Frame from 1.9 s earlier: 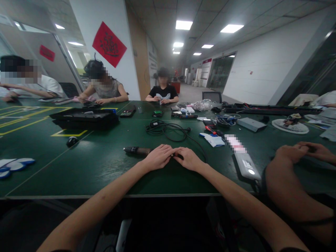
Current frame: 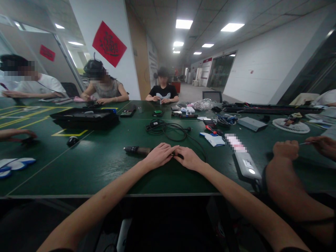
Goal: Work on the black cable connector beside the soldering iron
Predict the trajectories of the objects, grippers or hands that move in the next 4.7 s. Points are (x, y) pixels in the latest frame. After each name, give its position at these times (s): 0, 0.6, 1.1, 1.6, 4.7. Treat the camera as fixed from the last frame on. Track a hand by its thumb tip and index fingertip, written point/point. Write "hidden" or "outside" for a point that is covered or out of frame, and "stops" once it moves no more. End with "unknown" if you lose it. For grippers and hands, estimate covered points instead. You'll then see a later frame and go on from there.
left hand: (172, 156)/(179, 147) (171, 157)/(180, 148) (172, 157)/(179, 148) (171, 157)/(179, 147) (188, 163)/(189, 163)

